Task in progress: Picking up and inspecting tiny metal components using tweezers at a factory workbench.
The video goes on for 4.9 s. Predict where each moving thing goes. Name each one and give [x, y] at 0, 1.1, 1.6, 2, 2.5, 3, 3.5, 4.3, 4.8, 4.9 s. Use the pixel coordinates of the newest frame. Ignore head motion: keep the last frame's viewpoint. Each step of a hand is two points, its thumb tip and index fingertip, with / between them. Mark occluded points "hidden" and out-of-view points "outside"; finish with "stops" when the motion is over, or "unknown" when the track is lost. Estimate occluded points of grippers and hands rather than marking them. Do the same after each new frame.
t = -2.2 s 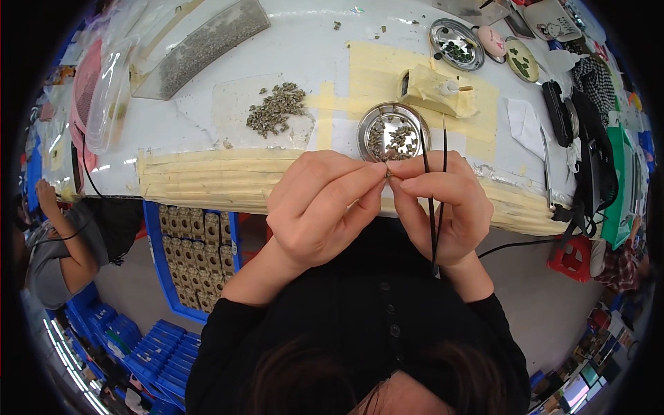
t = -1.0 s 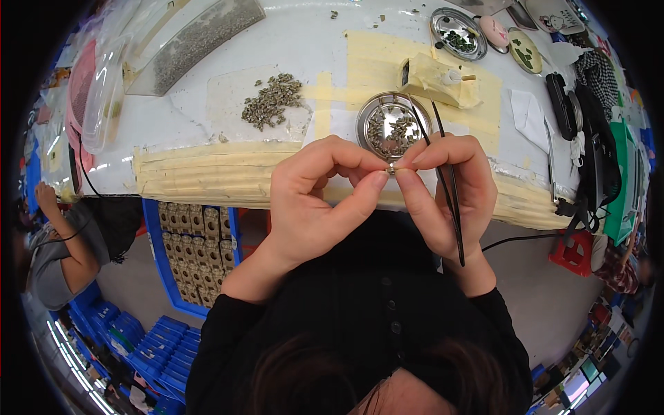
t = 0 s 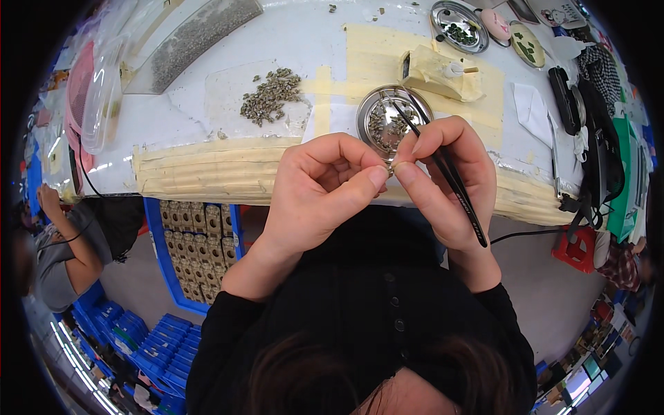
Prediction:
tiny metal component: [390, 168] [392, 167] [392, 173] [392, 175] [393, 168] [392, 170] [387, 169] [389, 154] stops
left hand: [379, 174]/[379, 168] [379, 176]/[383, 160] [375, 179]/[384, 162] [378, 182]/[384, 164] [378, 174]/[383, 158] [379, 174]/[381, 159] [377, 177]/[378, 163] [364, 153]/[375, 151] [376, 173]/[379, 149] [377, 175]/[376, 146]
right hand: [400, 173]/[414, 149] [403, 167]/[413, 147] [401, 170]/[410, 150] [400, 171]/[407, 150] [401, 173]/[416, 151] [400, 171]/[411, 149] [396, 170]/[406, 147] [401, 164]/[419, 152] [404, 159]/[419, 151] [405, 159]/[418, 149]

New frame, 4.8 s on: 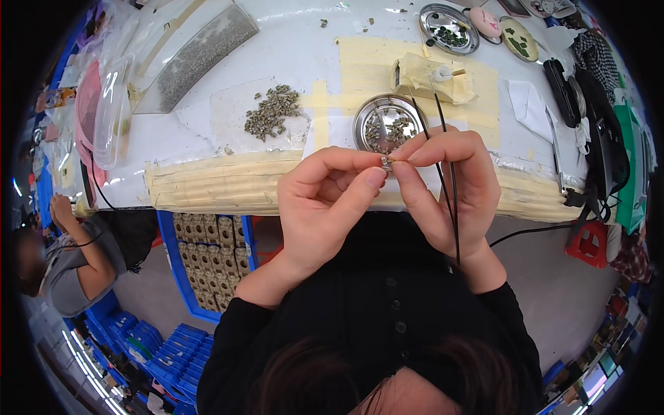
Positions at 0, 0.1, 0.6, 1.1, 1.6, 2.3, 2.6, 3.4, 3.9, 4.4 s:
black tweezers: [446, 182] [446, 181] [445, 177] [452, 184] [439, 188] [431, 184] [428, 185] [425, 185] [432, 178] [430, 178]
tiny metal component: [386, 163] [386, 163] [384, 165] [380, 173] [386, 179] [388, 185] [388, 186] [390, 184] [389, 176] [390, 178]
left hand: [372, 180]/[374, 157] [374, 182]/[372, 155] [375, 173]/[372, 155] [371, 179]/[368, 165] [374, 184]/[374, 172] stops
right hand: [399, 165]/[410, 157] [399, 165]/[410, 155] [398, 169]/[410, 154] [405, 169]/[407, 143] [396, 175]/[401, 164] [396, 179]/[401, 172] [396, 180]/[400, 172] [392, 181]/[400, 175] [396, 170]/[406, 162] [395, 170]/[404, 162]

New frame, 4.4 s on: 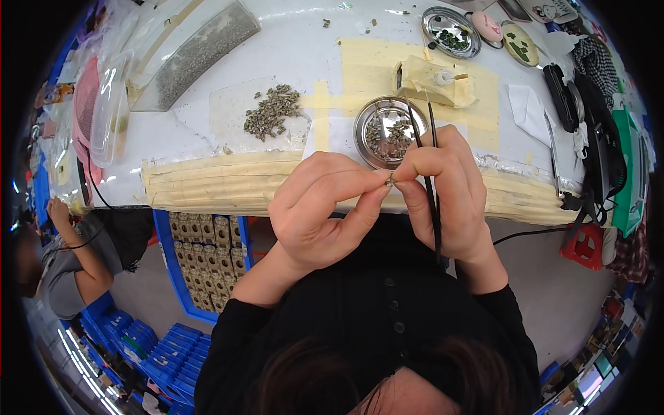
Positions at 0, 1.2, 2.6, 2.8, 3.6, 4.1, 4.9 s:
black tweezers: [432, 182] [433, 181] [432, 186] [432, 187] [433, 187] [437, 188] [460, 232]
tiny metal component: [391, 181] [386, 177] [374, 154] [374, 154] [375, 155] [374, 169] [375, 169]
left hand: [378, 182]/[379, 174] [370, 183]/[370, 169] [358, 155]/[377, 160] [358, 155]/[377, 160] [360, 155]/[378, 163] [364, 178]/[374, 169] [360, 171]/[360, 161]
right hand: [396, 172]/[406, 165] [393, 173]/[402, 164] [394, 165]/[389, 144] [395, 166]/[390, 144] [395, 167]/[390, 149] [399, 170]/[395, 151] [483, 297]/[430, 161]

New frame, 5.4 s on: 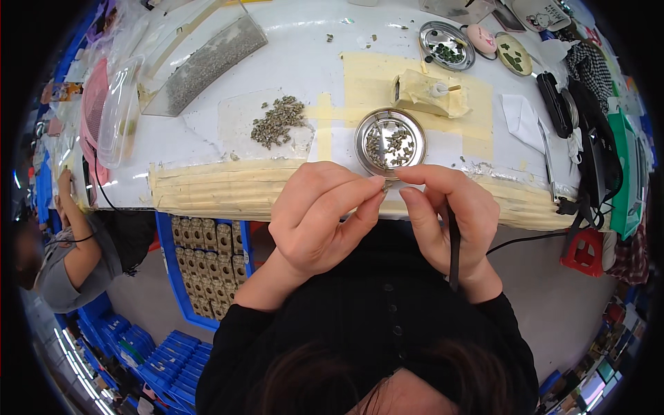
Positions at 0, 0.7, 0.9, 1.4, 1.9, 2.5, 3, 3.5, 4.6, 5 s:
black tweezers: [453, 237] [448, 231] [446, 229] [445, 229] [443, 229] [441, 219] [465, 228] [436, 204] [350, 50] [337, 64]
tiny metal component: [385, 187] [391, 187] [390, 187] [385, 187] [389, 190] [392, 190] [389, 184] [299, 146] [282, 169] [281, 167]
left hand: [371, 187]/[374, 178] [376, 188]/[377, 179] [375, 188]/[375, 178] [369, 189]/[372, 178] [372, 191]/[375, 181] [371, 191]/[380, 185] [375, 186]/[380, 173] [295, 159]/[286, 145] [287, 177]/[270, 156] [287, 175]/[266, 157]
right hand: [403, 191]/[404, 172] [398, 188]/[399, 178] [395, 187]/[397, 177] [394, 190]/[395, 178] [393, 190]/[399, 182] [394, 188]/[399, 182] [418, 190]/[425, 184] [520, 288]/[418, 192] [325, 82]/[308, 73] [315, 92]/[296, 83]

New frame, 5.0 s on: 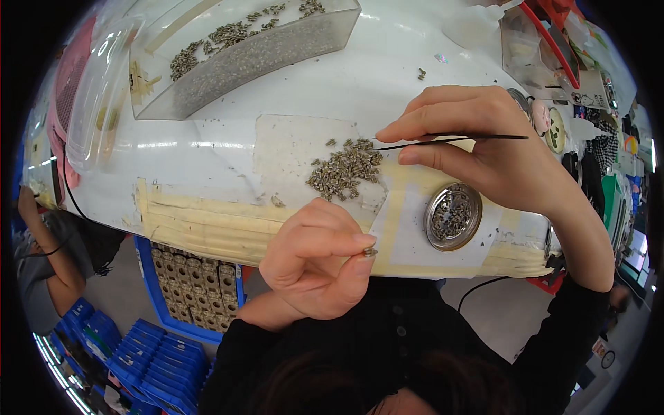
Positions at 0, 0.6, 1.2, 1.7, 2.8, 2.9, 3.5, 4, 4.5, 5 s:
black tweezers: [454, 139] [506, 234] [490, 247] [488, 283] [487, 259] stops
tiny metal component: [369, 251] [373, 199] [437, 222] [447, 225] [440, 247] stops
tiny metal component: [377, 150] [426, 218] [427, 237] hidden [445, 248] [445, 249] [449, 247] [449, 249] stops
left hand: [369, 254]/[358, 240] [364, 217]/[360, 196] [424, 238]/[427, 218] [434, 244]/[436, 224] [426, 266]/[430, 242] [427, 266]/[431, 243] [429, 270]/[434, 247] [428, 263]/[434, 249] [427, 261]/[435, 247] [425, 258]/[433, 244]
right hand: [414, 157]/[395, 138] [495, 246]/[475, 213] [498, 247]/[464, 224] [441, 266]/[472, 267] [445, 256]/[466, 248] [446, 257]/[466, 248] [446, 254]/[466, 244] [449, 256]/[465, 244] [449, 258]/[464, 245] [446, 264]/[463, 248]

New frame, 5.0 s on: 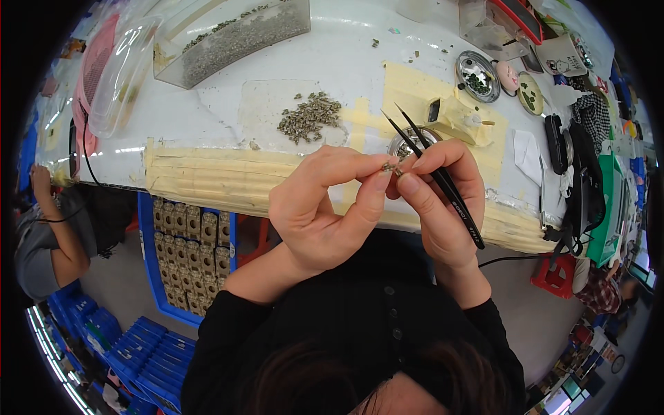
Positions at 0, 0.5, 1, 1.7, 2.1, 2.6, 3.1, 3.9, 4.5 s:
black tweezers: [441, 176] [438, 177] [437, 178] [435, 180] [418, 178] [419, 174] [441, 192] [447, 192] [445, 188]
tiny metal component: [386, 167] [377, 155] [374, 154] [369, 152] [343, 137] [359, 154] [380, 166] [399, 167] [408, 177]
tiny metal component: [398, 171] [395, 174] [393, 176] [391, 177] [376, 156] hidden hidden hidden hidden
left hand: [378, 179]/[377, 156] [367, 170]/[365, 149] unknown

